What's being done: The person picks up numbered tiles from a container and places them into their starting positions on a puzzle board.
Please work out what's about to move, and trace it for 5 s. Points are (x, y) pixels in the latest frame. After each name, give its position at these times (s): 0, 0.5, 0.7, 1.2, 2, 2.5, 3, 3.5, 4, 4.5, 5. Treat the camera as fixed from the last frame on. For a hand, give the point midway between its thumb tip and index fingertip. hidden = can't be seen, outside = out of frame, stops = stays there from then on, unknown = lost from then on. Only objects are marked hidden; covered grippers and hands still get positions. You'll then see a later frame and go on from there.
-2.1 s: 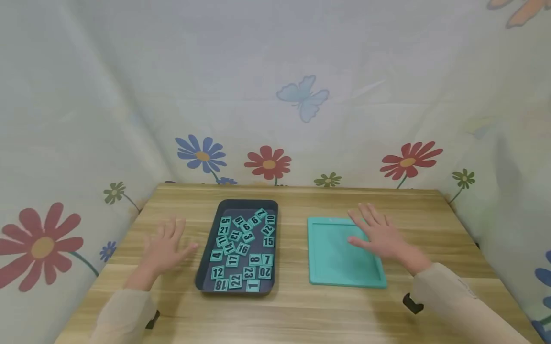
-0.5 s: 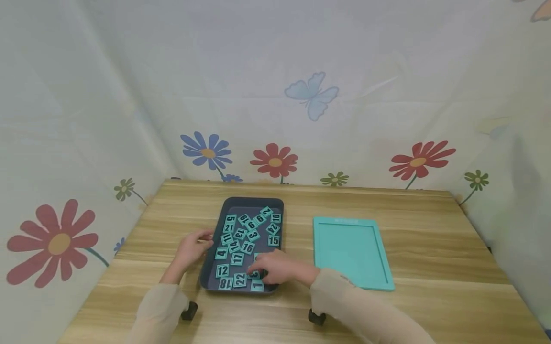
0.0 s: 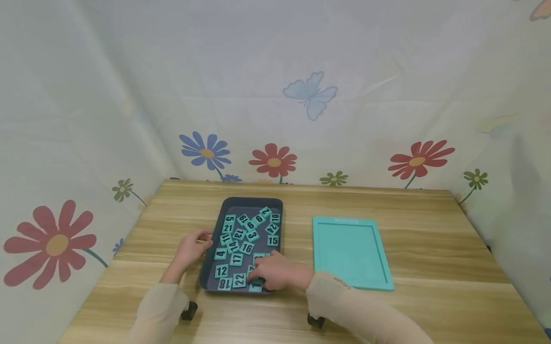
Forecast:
teal number 1 tile: (255, 286) (256, 282) (259, 274) (275, 247) (324, 227) stops
right hand: (252, 281) (252, 276) (255, 270) (272, 245) (316, 226) (318, 225) (316, 225) (297, 215) (279, 218) (271, 222) (264, 218)

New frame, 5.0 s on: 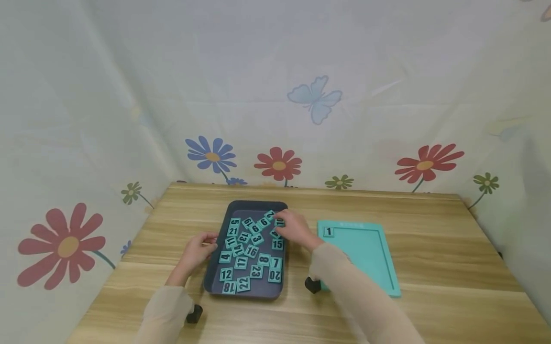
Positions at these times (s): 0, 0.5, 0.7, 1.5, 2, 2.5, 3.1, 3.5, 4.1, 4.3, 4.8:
teal number 2 tile: (270, 216) (270, 216) (269, 216) (267, 225) (266, 228) (268, 228) (267, 231) (265, 230) (281, 223) (294, 222) (331, 226)
right hand: (269, 221) (264, 219) (264, 219) (264, 223) (262, 225) (262, 225) (262, 229) (261, 229) (276, 222) (289, 220) (324, 225)

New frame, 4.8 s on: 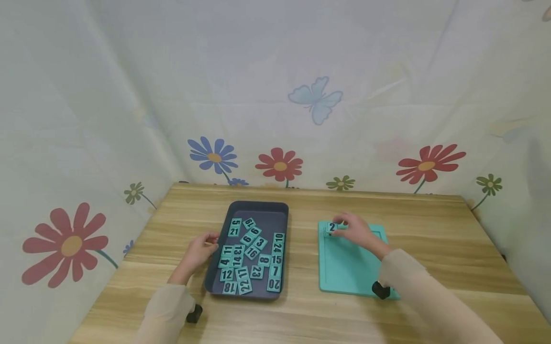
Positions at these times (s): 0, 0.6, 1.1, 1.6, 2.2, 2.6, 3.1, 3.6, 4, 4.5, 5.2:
teal number 3 tile: (259, 243) (259, 243) (259, 243) (259, 243) (259, 243) (259, 243) (260, 242) (260, 241) (262, 238) (280, 229) (324, 223)
right hand: (325, 226) (335, 230) (331, 230) (307, 224) (267, 229) (258, 238) (255, 240) (255, 241) (258, 236) (277, 227) (319, 222)

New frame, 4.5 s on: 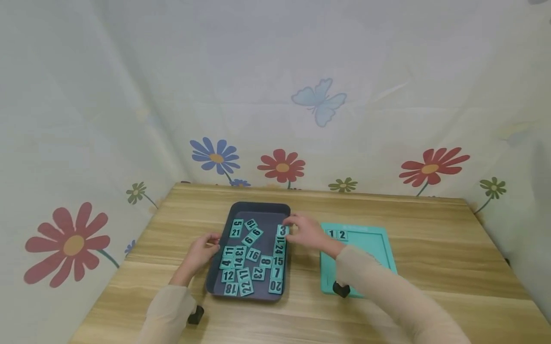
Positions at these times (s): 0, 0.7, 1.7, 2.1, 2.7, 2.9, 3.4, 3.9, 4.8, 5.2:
teal number 3 tile: (282, 230) (326, 225) (354, 234) stops
right hand: (279, 229) (321, 224) (348, 231) (347, 233) (341, 228) (332, 227) (306, 227) (281, 227) (257, 235) (253, 241)

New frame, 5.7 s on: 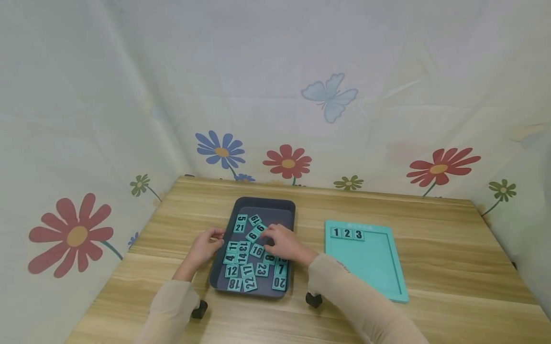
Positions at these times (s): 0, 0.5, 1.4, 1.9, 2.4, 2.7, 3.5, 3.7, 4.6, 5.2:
teal number 4 tile: (229, 258) (229, 258) (235, 258) (241, 262) (238, 263) (239, 263) (237, 265) (237, 264) (272, 248) (311, 232)
right hand: (257, 240) (239, 252) (234, 263) (238, 259) (236, 260) (234, 260) (234, 261) (233, 261) (269, 246) (305, 230)

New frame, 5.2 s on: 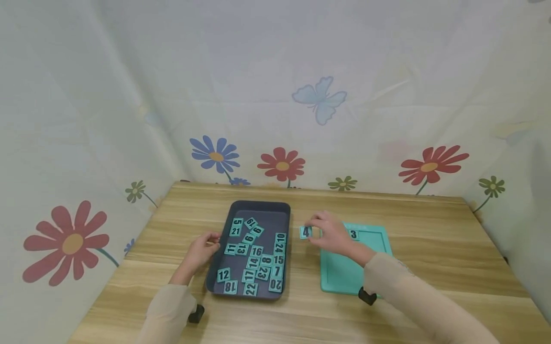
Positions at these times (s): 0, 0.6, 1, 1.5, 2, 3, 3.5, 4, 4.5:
teal number 4 tile: (306, 232) (340, 227) (358, 226) (366, 232) stops
right hand: (300, 231) (332, 226) (350, 226) (358, 231) (357, 231) (354, 231) (309, 218) (258, 220) (233, 229)

